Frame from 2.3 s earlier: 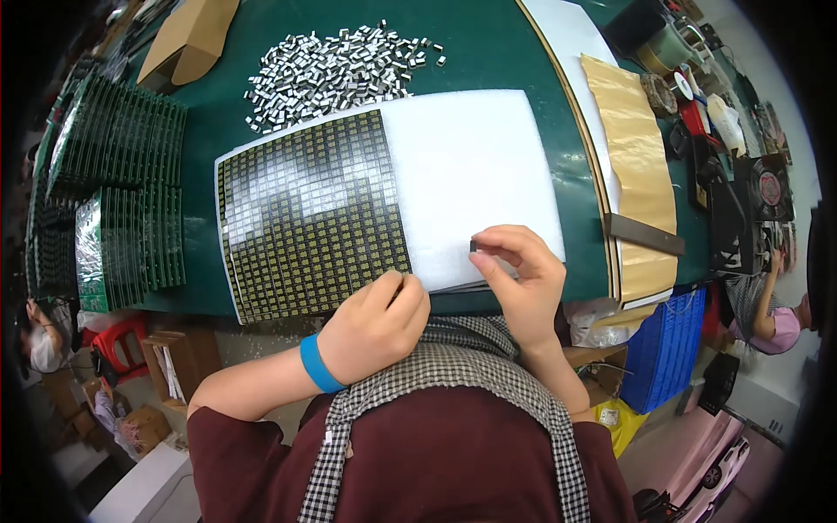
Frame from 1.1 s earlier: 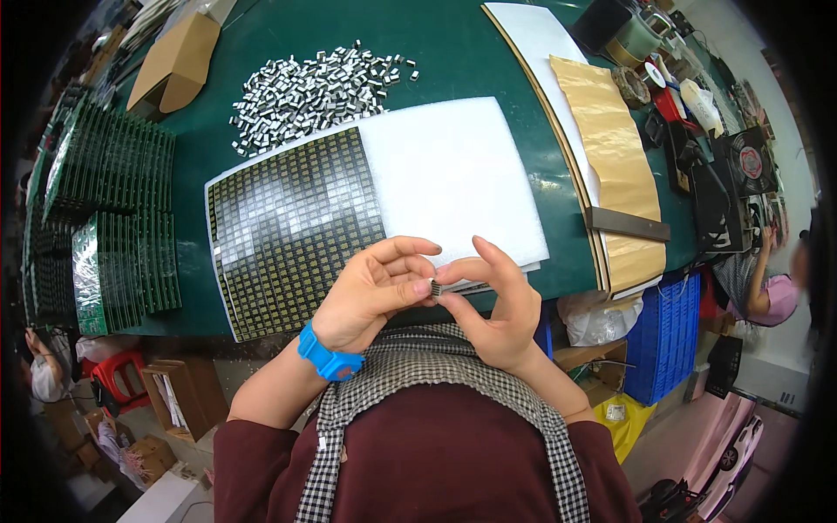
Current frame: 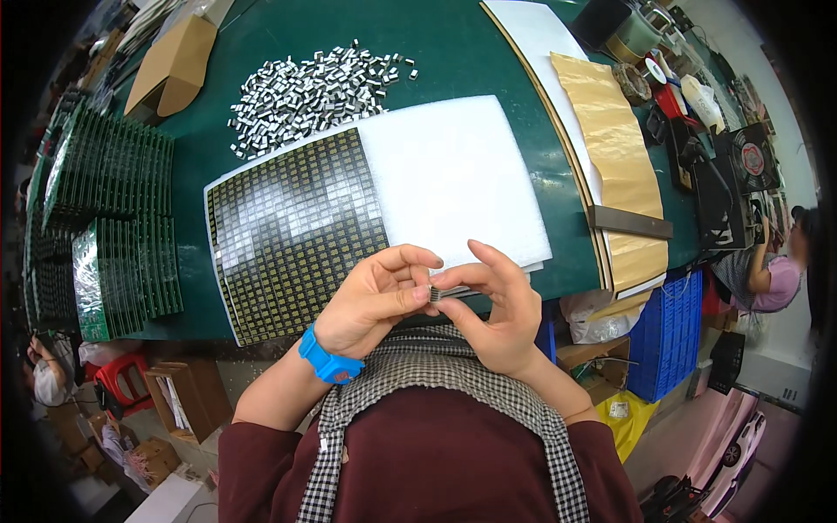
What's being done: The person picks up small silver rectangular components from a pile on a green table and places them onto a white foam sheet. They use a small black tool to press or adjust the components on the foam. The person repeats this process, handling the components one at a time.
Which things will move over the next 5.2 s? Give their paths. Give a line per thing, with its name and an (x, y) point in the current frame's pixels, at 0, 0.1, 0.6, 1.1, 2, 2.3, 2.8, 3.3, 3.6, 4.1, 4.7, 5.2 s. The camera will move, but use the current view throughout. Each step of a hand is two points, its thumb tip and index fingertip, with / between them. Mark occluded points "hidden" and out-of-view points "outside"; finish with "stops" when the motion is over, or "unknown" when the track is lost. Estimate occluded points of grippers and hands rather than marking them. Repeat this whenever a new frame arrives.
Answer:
narrow black strip: hidden hidden hidden hidden hidden hidden (637, 289) (579, 258) (527, 230) (512, 265) (444, 297) (442, 296)
left hand: (425, 287)/(441, 260) (429, 286)/(442, 259) (427, 289)/(439, 254) (249, 160)/(253, 151) (276, 109)/(282, 93) (275, 120)/(281, 102) (301, 174)/(311, 150) (390, 303)/(395, 273) (392, 313)/(396, 299) (399, 307)/(396, 293) (413, 291)/(420, 277) (419, 292)/(423, 281)
right hand: (442, 299)/(466, 240) (440, 300)/(459, 245) (447, 297)/(441, 262) (616, 283)/(611, 279) (655, 268)/(639, 268) (651, 268)/(636, 261) (649, 293)/(642, 283) (596, 224)/(575, 218) (544, 193)/(513, 194) (514, 236)/(497, 226) (440, 303)/(446, 280) (438, 304)/(440, 282)

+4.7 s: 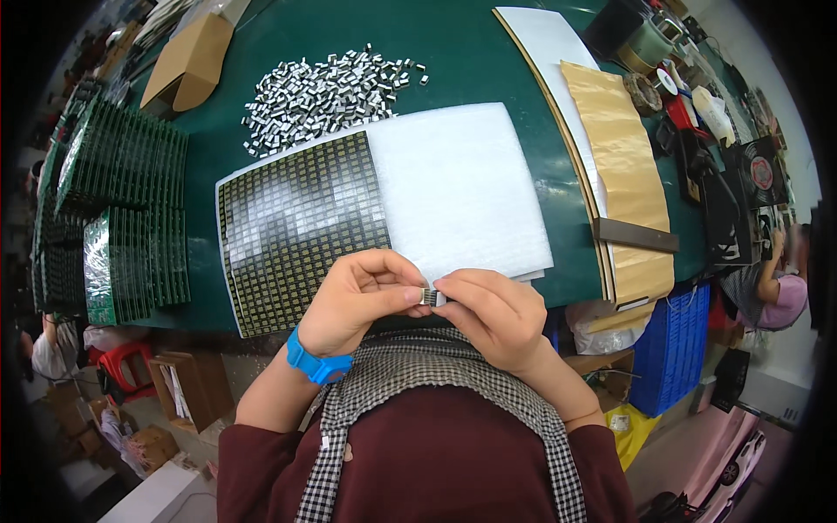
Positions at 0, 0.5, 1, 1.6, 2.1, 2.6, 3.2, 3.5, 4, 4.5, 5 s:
narrow black strip: (443, 299) (441, 299) hidden hidden (454, 273) (464, 270) (481, 276) (483, 276) (462, 282) (469, 291) (447, 309)
small silver and black component: (429, 297) (430, 297) (433, 298) (415, 282) hidden hidden hidden hidden hidden hidden hidden
left hand: (413, 292)/(420, 279) (419, 293)/(424, 283) (422, 299)/(425, 285) (401, 282)/(414, 265) (389, 277)/(396, 253) (403, 307)/(399, 298) (390, 299)/(395, 287) (381, 304)/(394, 282) (385, 323)/(394, 302) (384, 320)/(393, 302) (403, 312)/(410, 296)
right hand: (439, 305)/(445, 283) (437, 306)/(440, 284) (442, 306)/(447, 283) (420, 290)/(422, 271) (449, 268)/(443, 258) (459, 264)/(453, 251) (467, 246)/(457, 235) (470, 243)/(458, 235) (453, 279)/(453, 262) (457, 273)/(456, 260) (435, 311)/(444, 293)

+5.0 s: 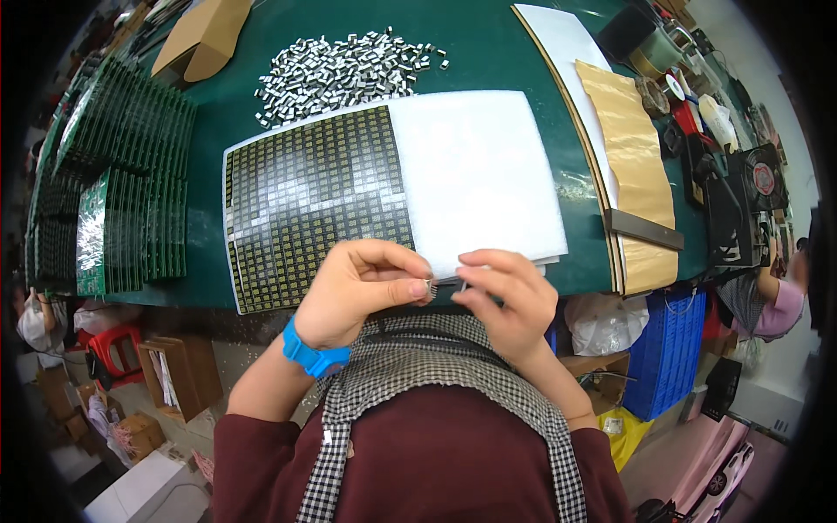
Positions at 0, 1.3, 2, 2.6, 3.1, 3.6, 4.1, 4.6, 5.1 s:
narrow black strip: (467, 286) (476, 303) (477, 302) (469, 293) (470, 294) (474, 289) (476, 294) stops
small silver and black component: (429, 289) (450, 297) (448, 291) (452, 296) (455, 296) (455, 282) (457, 285) stops
left hand: (421, 287)/(428, 271) (436, 286)/(441, 273) (437, 286)/(439, 277) (440, 289)/(445, 279) (443, 285)/(448, 278) (437, 271)/(447, 264) (445, 279)/(450, 272) stops
right hand: (453, 289)/(465, 268) (443, 311)/(457, 279) (449, 297)/(458, 274) (464, 301)/(461, 279) (467, 296)/(461, 282) (464, 295)/(468, 271) (471, 293)/(473, 276) (476, 293)/(481, 274) (472, 296)/(476, 280)

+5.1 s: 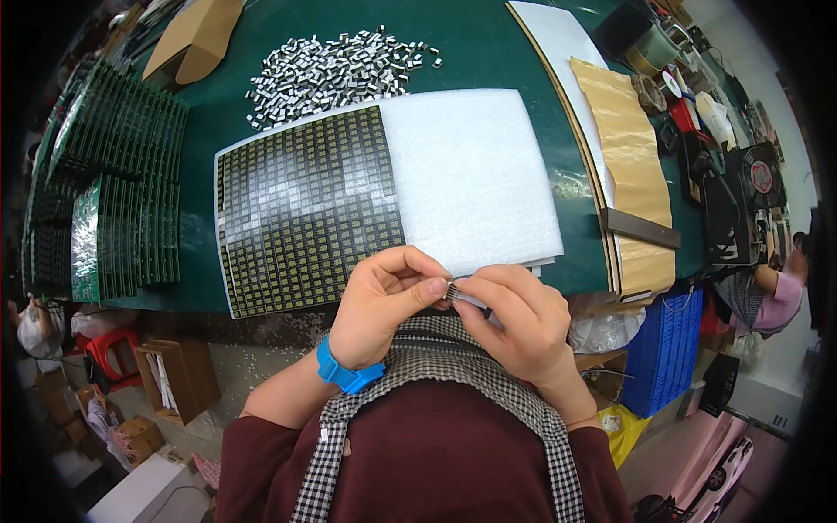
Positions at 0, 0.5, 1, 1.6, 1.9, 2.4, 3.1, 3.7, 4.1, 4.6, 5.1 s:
narrow black strip: (473, 301) (475, 301) (477, 304) (477, 297) (474, 289) (509, 284) (497, 304) (504, 295) (472, 302) stops
left hand: (439, 281)/(442, 277) (441, 286)/(444, 279) (441, 284)/(444, 280) (443, 283)/(444, 281) (433, 285)/(438, 275) (392, 165)/(398, 105) (400, 282)/(411, 250) (409, 293)/(411, 272) (424, 294)/(435, 278) unknown
right hand: (466, 299)/(470, 283) (466, 301)/(469, 286) (468, 301)/(469, 285) (468, 301)/(472, 289) (472, 292)/(470, 287) (511, 246)/(486, 235) (484, 284)/(472, 274) (496, 283)/(488, 267) (454, 307)/(460, 289) stops

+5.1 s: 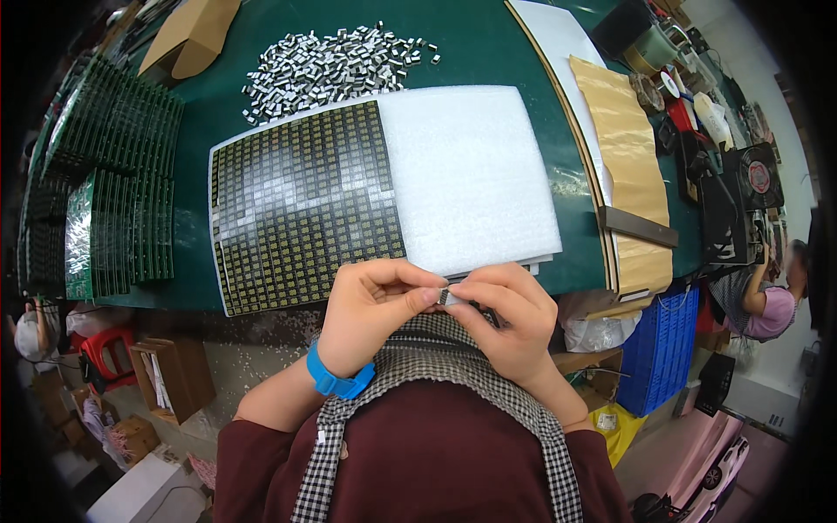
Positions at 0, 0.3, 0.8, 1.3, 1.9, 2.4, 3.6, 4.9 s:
narrow black strip: (471, 305) (470, 295) (467, 279) (475, 269) (476, 263) (467, 297) (463, 276) (463, 310)
left hand: (432, 291)/(441, 278) (438, 303)/(444, 286) (387, 272)/(402, 248) (398, 284)/(405, 263) (391, 285)/(397, 268) (426, 288)/(434, 275) (373, 304)/(383, 282) (426, 301)/(433, 290)
right hand: (452, 307)/(459, 289) (453, 303)/(457, 291) (461, 291)/(458, 269) (468, 278)/(470, 261) (466, 275)/(470, 258) (449, 300)/(452, 282) (454, 284)/(453, 264) (436, 315)/(448, 295)

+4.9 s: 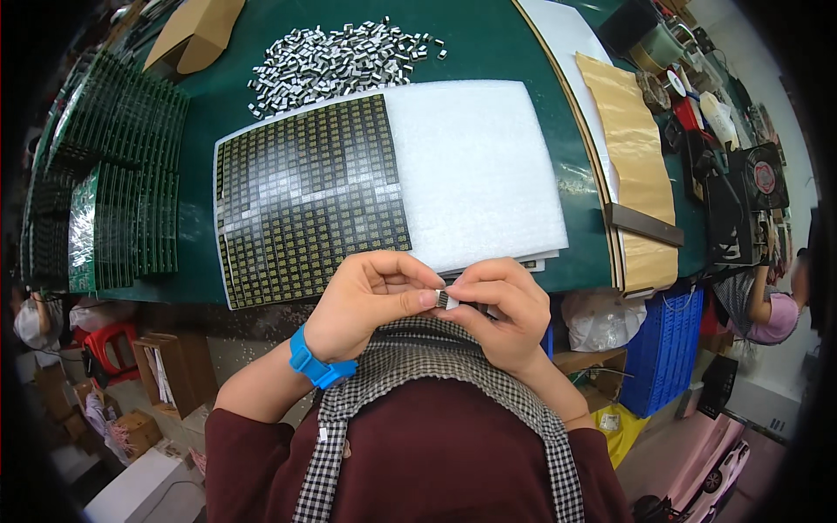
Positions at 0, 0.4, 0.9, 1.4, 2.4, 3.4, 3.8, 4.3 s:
narrow black strip: (468, 305) (469, 304) (468, 296) (468, 288) (468, 301) (472, 295) (462, 287) (473, 286)
left hand: (431, 295)/(438, 284) (434, 295)/(441, 284) (423, 306)/(434, 261) (371, 285)/(386, 253) (436, 287)/(431, 241) (437, 280)/(433, 249) (333, 160)/(342, 102) (456, 327)/(474, 249)
right hand: (441, 310)/(454, 290) (440, 308)/(454, 290) (435, 310)/(438, 294) (446, 296)/(455, 274) (440, 302)/(460, 276) (453, 290)/(462, 276) (474, 274)/(463, 221) (488, 284)/(484, 207)

